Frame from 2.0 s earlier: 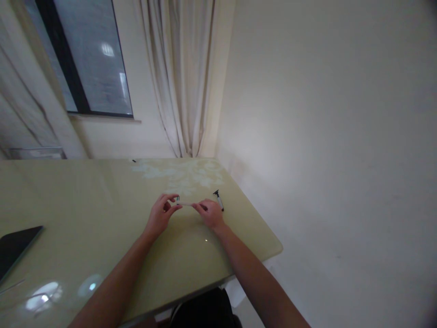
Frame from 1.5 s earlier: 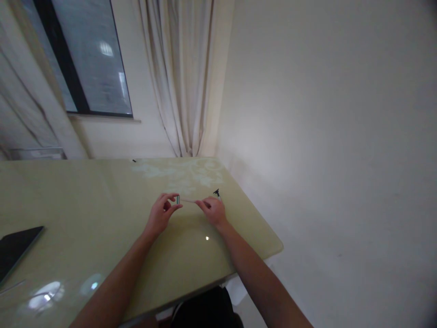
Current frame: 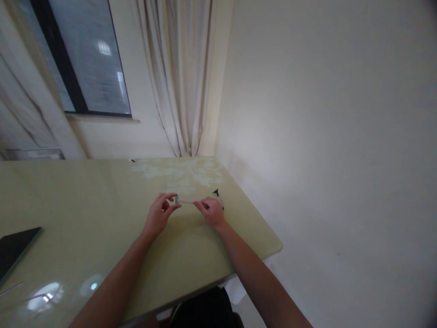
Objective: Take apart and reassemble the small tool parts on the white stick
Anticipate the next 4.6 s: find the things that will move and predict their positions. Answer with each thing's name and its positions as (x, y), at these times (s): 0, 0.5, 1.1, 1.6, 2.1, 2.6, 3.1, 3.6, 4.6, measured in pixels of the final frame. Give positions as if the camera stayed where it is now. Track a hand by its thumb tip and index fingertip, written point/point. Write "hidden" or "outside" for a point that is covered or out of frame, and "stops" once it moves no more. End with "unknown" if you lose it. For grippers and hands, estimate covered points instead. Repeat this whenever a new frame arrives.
white toothbrush with dark bristles: (190, 202) (192, 202) (192, 201) (189, 203) (208, 186) (230, 189) (230, 196) (230, 197) (234, 202)
green and black razor cartridge: (176, 200) (176, 199) (178, 199) (178, 202) (177, 201) (204, 203) (204, 201) stops
left hand: (180, 202)/(177, 196) (180, 202)/(177, 196) (181, 203)/(178, 196) (181, 204)/(179, 197) (180, 204)/(177, 199) (206, 207)/(202, 201) (206, 204)/(203, 199) (206, 203)/(204, 200) (201, 200)/(200, 203)
right hand: (194, 201)/(201, 211) (194, 201)/(201, 211) (194, 200)/(202, 211) (195, 199)/(202, 210) (212, 187)/(212, 195) (233, 194)/(229, 196) (233, 199)/(232, 201) (232, 200)/(233, 201) (216, 200)/(215, 196)

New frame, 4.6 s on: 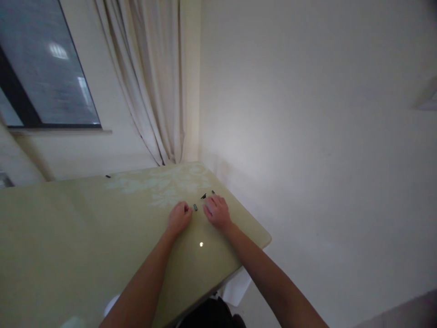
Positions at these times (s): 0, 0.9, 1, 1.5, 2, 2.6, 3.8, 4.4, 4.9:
black and silver razor handle: (206, 199) (206, 199) (206, 199) (205, 198) (205, 201) (182, 206) (172, 219) (173, 220) (169, 220)
green and black razor cartridge: (195, 208) (194, 208) (194, 208) (194, 208) (178, 214) (123, 230) stops
green and black razor cartridge: (203, 196) (203, 196) (203, 196) (202, 197) (201, 198) (178, 204) (165, 223) (143, 229) (161, 227)
left hand: (189, 208)/(188, 212) (191, 215)/(193, 212) (191, 215)/(193, 210) (196, 212)/(193, 207) (181, 215)/(179, 213) (124, 231)/(124, 226) (168, 228)/(170, 218) (148, 232)/(144, 224) (167, 234)/(165, 222)
right hand: (204, 206)/(203, 202) (176, 215)/(173, 214) (184, 207)/(180, 207) (206, 197)/(204, 196) (207, 205)/(205, 197) (184, 210)/(183, 208) (171, 221)/(173, 232) (170, 227)/(166, 233) (171, 223)/(169, 236)

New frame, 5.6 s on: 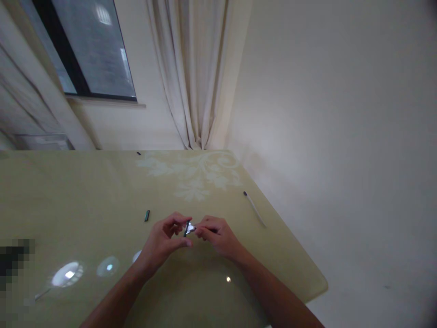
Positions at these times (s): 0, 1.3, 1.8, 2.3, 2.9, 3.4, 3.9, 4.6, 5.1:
white toothbrush with dark bristles: (255, 209) (255, 209) (255, 209) (255, 209) (240, 190) (205, 204) (181, 207) (186, 213) (186, 213)
black and silver razor handle: (199, 229) (201, 231) (201, 227) (171, 218) (166, 214) stops
green and black razor cartridge: (186, 229) (185, 230) (187, 222) (165, 199) stops
left hand: (193, 242)/(189, 222) (190, 243)/(192, 222) (185, 222)/(184, 211) (163, 209)/(163, 209) (176, 219)/(172, 214) (171, 219)/(170, 212) (170, 218)/(168, 210) (174, 225)/(170, 234) (167, 221)/(159, 234)
right hand: (195, 231)/(191, 235) (195, 233)/(191, 240) (195, 226)/(193, 230) (171, 204)/(171, 206) (234, 194)/(235, 195) (212, 210)/(208, 205) (184, 211)/(183, 202) (200, 216)/(200, 219) (196, 219)/(196, 221)

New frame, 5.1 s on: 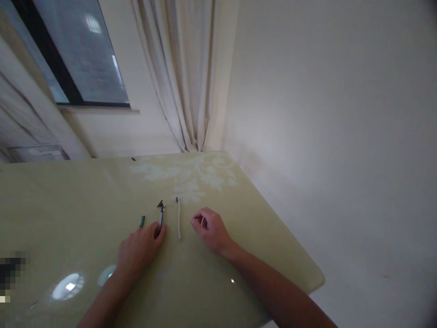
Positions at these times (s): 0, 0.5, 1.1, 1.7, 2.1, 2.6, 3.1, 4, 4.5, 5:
black and silver razor handle: (161, 217) (202, 219) (196, 233) (226, 204) (234, 199) (229, 202) (214, 214) (206, 224) (205, 234) (205, 225)
green and black razor cartridge: (142, 221) (142, 221) (142, 221) (142, 221) (142, 221) (143, 221) (144, 220) (191, 228) (190, 227) (187, 226)
green and black razor cartridge: (160, 204) (202, 199) (186, 229) (209, 210) (213, 208) (219, 205) (225, 203) stops
left hand: (164, 225)/(158, 239) (189, 232)/(187, 245) (190, 235)/(192, 220) (210, 216)/(210, 206) (225, 206)/(221, 203) (173, 206)/(175, 208) (143, 224)/(141, 215) (190, 233)/(189, 218) (189, 227)/(194, 231) (188, 233)/(190, 221)
right hand: (193, 221)/(193, 223) (198, 209)/(195, 220) (195, 227)/(200, 243) (220, 189)/(214, 199) (229, 185)/(223, 193) (226, 188)/(220, 199) (212, 198)/(206, 213) (191, 228)/(191, 230) (194, 234)/(190, 228) (193, 233)/(193, 217)

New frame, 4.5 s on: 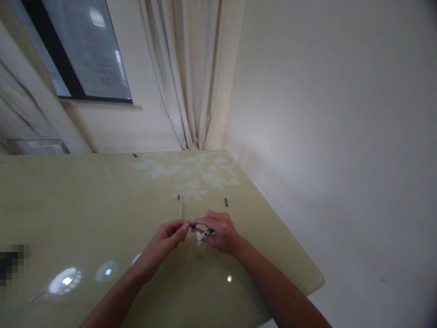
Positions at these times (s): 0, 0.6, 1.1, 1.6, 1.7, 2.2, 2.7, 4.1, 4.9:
white toothbrush with dark bristles: (180, 210) (180, 210) (180, 210) (180, 210) (180, 210) (180, 210) (180, 210) (180, 210) (200, 208)
black and silver razor handle: (207, 232) (208, 223) (202, 223) (202, 224) (202, 224) (202, 225) (200, 225) (236, 205) (237, 206)
green and black razor cartridge: (192, 225) (189, 224) (184, 220) (185, 221) (184, 222) (185, 223) (183, 222) (231, 191) (232, 193)
left hand: (190, 225)/(195, 229) (189, 231)/(191, 219) (185, 227)/(187, 215) (186, 229)/(185, 216) (187, 230)/(186, 217) (186, 231)/(185, 219) (186, 229)/(185, 217) (181, 229)/(172, 241) (186, 227)/(179, 238)
right hand: (195, 232)/(190, 226) (194, 231)/(194, 215) (195, 224)/(190, 225) (195, 225)/(188, 227) (194, 227)/(187, 227) (193, 227)/(188, 231) (192, 226)/(188, 229) (234, 195)/(233, 198) (204, 203)/(203, 212)

